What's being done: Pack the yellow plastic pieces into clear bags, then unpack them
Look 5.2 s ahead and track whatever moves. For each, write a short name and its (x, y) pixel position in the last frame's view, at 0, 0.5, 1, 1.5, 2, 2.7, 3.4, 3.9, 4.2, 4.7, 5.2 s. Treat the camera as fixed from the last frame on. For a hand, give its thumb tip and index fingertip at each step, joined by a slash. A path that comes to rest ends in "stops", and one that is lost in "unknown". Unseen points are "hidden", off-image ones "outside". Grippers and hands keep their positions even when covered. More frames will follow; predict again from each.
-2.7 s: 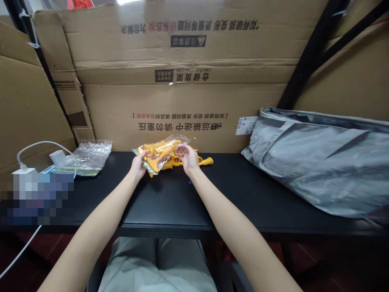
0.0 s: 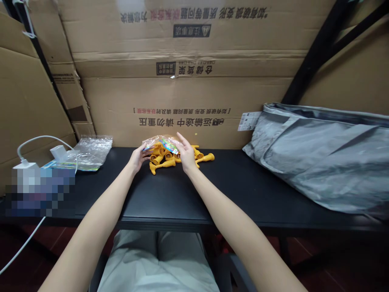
clear plastic bag with colorful header: (161, 144) (160, 141) (158, 138) (151, 139) (164, 152) (168, 153) (165, 162) (164, 165) (164, 166) (180, 147) (174, 142)
left hand: (148, 143)/(152, 143) (143, 137)/(145, 131) (127, 130)/(142, 128) (134, 133)/(141, 132) (154, 148)/(156, 145) (153, 145)/(148, 156) (145, 144)/(146, 149) (141, 143)/(142, 149) (140, 145)/(141, 147) (178, 174)/(179, 151) (162, 157)/(175, 149)
right hand: (174, 142)/(175, 131) (177, 140)/(176, 128) (176, 146)/(170, 135) (175, 151)/(168, 155) (179, 139)/(178, 142) (187, 137)/(184, 143) (179, 140)/(176, 141) (175, 141)/(173, 143) (176, 141)/(174, 143) (198, 137)/(194, 140) (195, 136)/(192, 139)

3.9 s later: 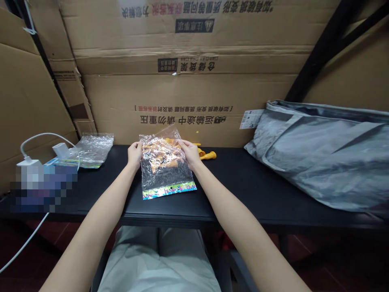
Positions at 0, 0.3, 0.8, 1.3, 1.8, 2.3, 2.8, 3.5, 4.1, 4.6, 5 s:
clear plastic bag with colorful header: (165, 162) (166, 163) (181, 144) (176, 140) (133, 126) (96, 146) (94, 147) (94, 148) stops
left hand: (142, 141)/(143, 146) (141, 143)/(143, 144) (179, 171)/(180, 149) (164, 154)/(176, 147) (129, 144)/(137, 136) (93, 156)/(100, 154) (112, 158)/(102, 157) (116, 152)/(117, 152) (164, 162)/(164, 165) (158, 156)/(156, 148) (156, 153)/(155, 145)
right hand: (177, 139)/(174, 141) (178, 138)/(175, 140) (199, 135)/(196, 138) (196, 133)/(193, 137) (186, 139)/(184, 138) (174, 148)/(171, 150) (172, 148)/(170, 150) (172, 149)/(169, 151) (167, 165)/(166, 165) (167, 156)/(163, 152) (168, 153)/(163, 145)

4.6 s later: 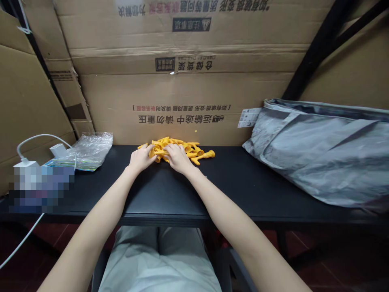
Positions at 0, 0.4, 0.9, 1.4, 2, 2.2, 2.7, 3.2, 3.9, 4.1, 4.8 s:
left hand: (156, 156)/(155, 148) (155, 153)/(154, 145) (157, 155)/(157, 147) (157, 157)/(157, 148) (157, 159)/(157, 150) (157, 159)/(157, 152) (158, 160)/(156, 158) (157, 160)/(156, 153) stops

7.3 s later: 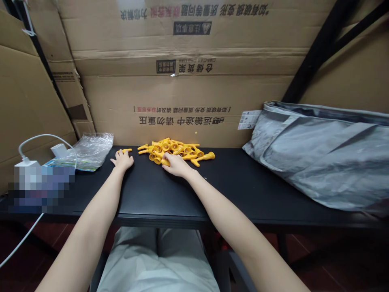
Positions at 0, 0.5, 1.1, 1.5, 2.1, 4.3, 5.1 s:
small yellow branch piece: (125, 151) (124, 150) (121, 147) stops
long yellow flared piece: (205, 157) (205, 157) (205, 157) (205, 157) (205, 157) (205, 157) (183, 159)
left hand: (131, 156)/(128, 152) (131, 161)/(127, 157) (125, 155)/(121, 153) (126, 155)/(120, 152) (125, 154)/(118, 152) (139, 155)/(139, 151) (158, 152)/(162, 146)
right hand: (164, 166)/(163, 161) (164, 166)/(163, 162) (163, 166)/(162, 163) (162, 167)/(161, 163) (161, 168)/(160, 164) (207, 146)/(206, 144) (189, 162)/(191, 163)

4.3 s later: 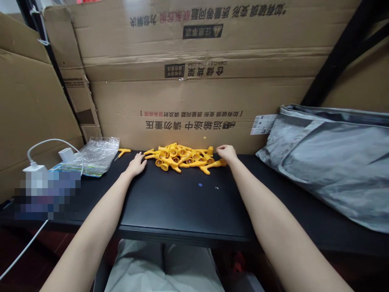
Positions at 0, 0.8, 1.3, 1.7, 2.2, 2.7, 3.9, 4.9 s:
small yellow branch piece: hidden hidden hidden hidden hidden (161, 160) (136, 156) (133, 155)
long yellow flared piece: (216, 164) (192, 166) hidden hidden hidden hidden (196, 165) (196, 165)
left hand: (145, 161)/(145, 156) (166, 159)/(170, 152) (167, 164)/(169, 154) (165, 164)/(167, 156) (164, 165)/(164, 156) (163, 164)/(163, 156) (137, 158)/(136, 156) (138, 162)/(138, 158)
right hand: (216, 151)/(215, 150) (198, 170)/(201, 171) (179, 165)/(177, 164) (183, 165)/(180, 164) (181, 164)/(178, 159) (184, 165)/(182, 161) (219, 161)/(222, 160) (214, 158)/(214, 155)

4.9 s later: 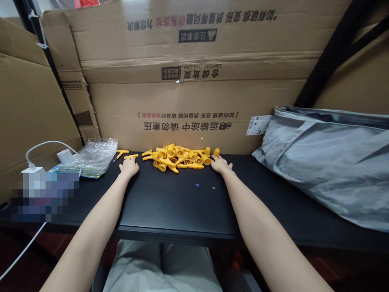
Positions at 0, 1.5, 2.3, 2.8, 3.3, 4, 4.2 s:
small yellow branch piece: (131, 157) (126, 151) stops
long yellow flared piece: (193, 166) (193, 166) (193, 166) (188, 140) (173, 159) hidden hidden
left hand: (136, 163)/(136, 159) (124, 158)/(127, 154) (138, 146)/(139, 141) (158, 156)/(158, 142) (156, 158)/(160, 149) (161, 161)/(162, 154) (163, 165)/(162, 158)
right hand: (211, 159)/(212, 155) (213, 161)/(209, 157) (204, 157)/(205, 155) (195, 146)/(195, 139) (172, 163)/(168, 155) (177, 161)/(174, 158) (181, 159)/(175, 160)

